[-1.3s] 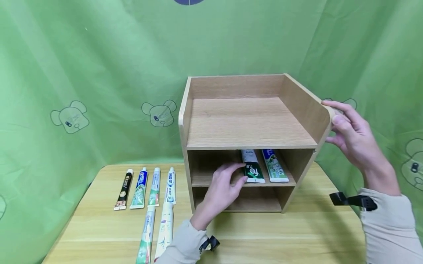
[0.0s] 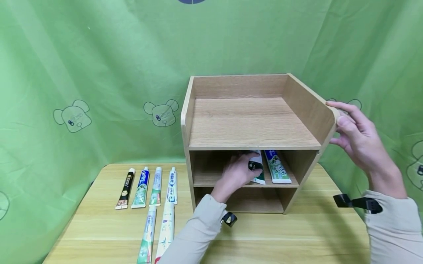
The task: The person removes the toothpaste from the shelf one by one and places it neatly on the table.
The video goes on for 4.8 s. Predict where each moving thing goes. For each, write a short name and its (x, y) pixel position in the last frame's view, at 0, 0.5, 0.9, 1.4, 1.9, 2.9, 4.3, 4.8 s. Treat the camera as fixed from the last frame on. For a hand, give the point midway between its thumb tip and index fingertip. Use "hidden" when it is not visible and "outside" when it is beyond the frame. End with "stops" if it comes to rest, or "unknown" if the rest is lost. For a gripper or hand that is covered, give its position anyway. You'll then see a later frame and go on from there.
white and dark green toothpaste tube: (256, 160) (256, 159) (254, 158) (254, 157) (255, 163) (250, 181) (227, 202) (221, 203)
left hand: (270, 162) (267, 160) (262, 159) (259, 159) (261, 170) (262, 188) (238, 213) (231, 215)

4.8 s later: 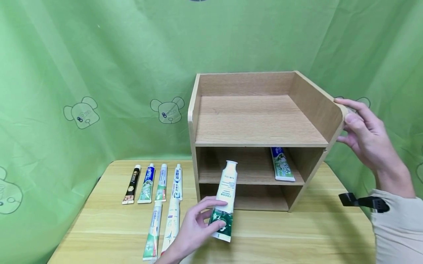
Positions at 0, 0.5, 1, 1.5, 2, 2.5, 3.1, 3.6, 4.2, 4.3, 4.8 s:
white and dark green toothpaste tube: (226, 199) (216, 202) (205, 204) (194, 205) (180, 205) (163, 206) (144, 213) (141, 218) (139, 225) (139, 226) (139, 230)
left hand: (236, 212) (228, 214) (216, 217) (204, 218) (190, 218) (175, 216) (157, 221) (152, 226) (151, 229) (151, 230) (152, 234)

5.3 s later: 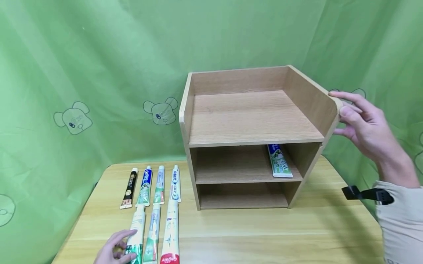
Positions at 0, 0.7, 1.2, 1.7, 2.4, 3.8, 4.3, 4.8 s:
left hand: (149, 241) (149, 238) (155, 226) (169, 220) (190, 207) (241, 189) (256, 180) (268, 171)

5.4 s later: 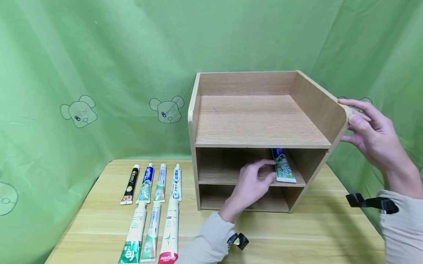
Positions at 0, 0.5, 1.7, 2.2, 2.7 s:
left hand: (285, 168) (293, 163) (297, 163) (297, 168) (298, 176)

